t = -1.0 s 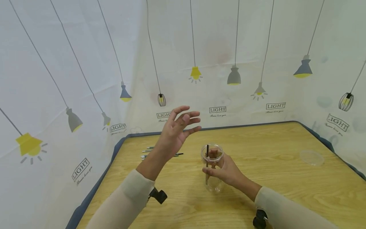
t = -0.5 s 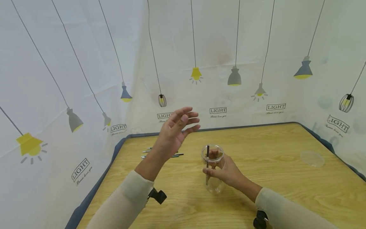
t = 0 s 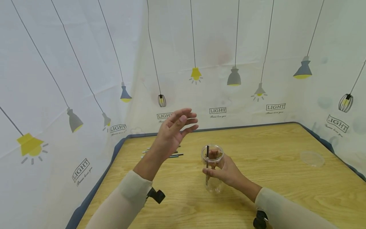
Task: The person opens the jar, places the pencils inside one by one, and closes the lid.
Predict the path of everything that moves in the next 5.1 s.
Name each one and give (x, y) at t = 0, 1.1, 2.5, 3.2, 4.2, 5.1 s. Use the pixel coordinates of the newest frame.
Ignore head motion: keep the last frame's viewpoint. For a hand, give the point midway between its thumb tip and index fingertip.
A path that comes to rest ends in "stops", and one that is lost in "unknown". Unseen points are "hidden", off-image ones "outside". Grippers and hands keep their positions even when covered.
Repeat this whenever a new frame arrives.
green pencil: hidden hidden (169, 152) (167, 152) (172, 121) (189, 112)
left hand: (189, 114) (184, 125) (164, 155) (165, 151) (169, 119) (182, 112)

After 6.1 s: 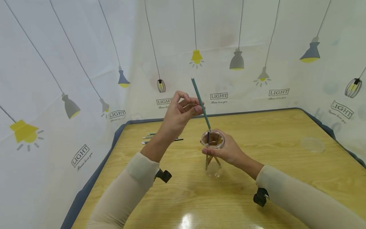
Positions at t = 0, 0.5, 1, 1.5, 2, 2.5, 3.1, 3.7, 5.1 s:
left hand: (194, 105) (197, 107) (200, 109) (197, 100) (193, 102) (188, 107) (179, 127) (166, 136) (166, 139)

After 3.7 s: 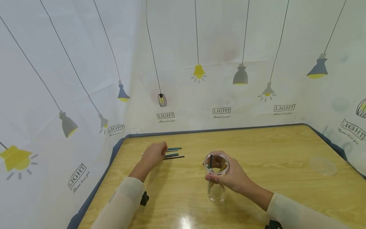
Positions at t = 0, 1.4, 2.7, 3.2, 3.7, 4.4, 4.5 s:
black pencil: (170, 158) (170, 158) (172, 156) (173, 142) (175, 134) (186, 129) (187, 128)
left hand: (167, 151) (167, 153) (167, 151) (169, 142) (171, 134) (184, 127) (187, 127)

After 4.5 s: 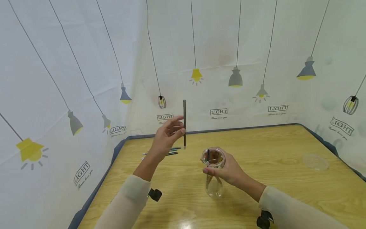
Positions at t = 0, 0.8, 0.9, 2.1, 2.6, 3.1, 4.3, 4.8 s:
black pencil: (185, 124) (197, 124) (198, 125) (209, 131) (216, 165) hidden hidden hidden
left hand: (185, 124) (198, 128) (199, 128) (207, 130) (202, 121) (202, 122) (189, 132) (182, 138)

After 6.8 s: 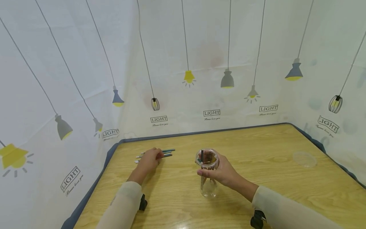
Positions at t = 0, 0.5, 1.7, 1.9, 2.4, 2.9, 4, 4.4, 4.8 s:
black pencil: (163, 156) (164, 156) (163, 159) (163, 157) (163, 145) (172, 132) (192, 126) stops
left hand: (163, 156) (161, 155) (161, 154) (161, 152) (162, 141) (169, 127) (182, 122) (185, 124) (186, 123)

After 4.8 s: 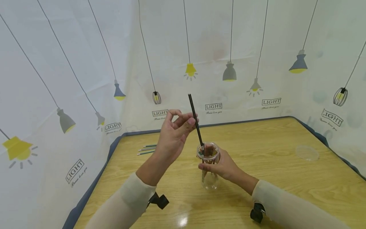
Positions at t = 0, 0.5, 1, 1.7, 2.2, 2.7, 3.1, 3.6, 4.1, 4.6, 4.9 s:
black pencil: (196, 121) (201, 121) (204, 125) (205, 128) (211, 167) stops
left hand: (188, 117) (192, 117) (195, 120) (196, 122) (188, 110) (186, 111) (186, 113) (177, 115) (171, 123) (164, 139) (158, 146)

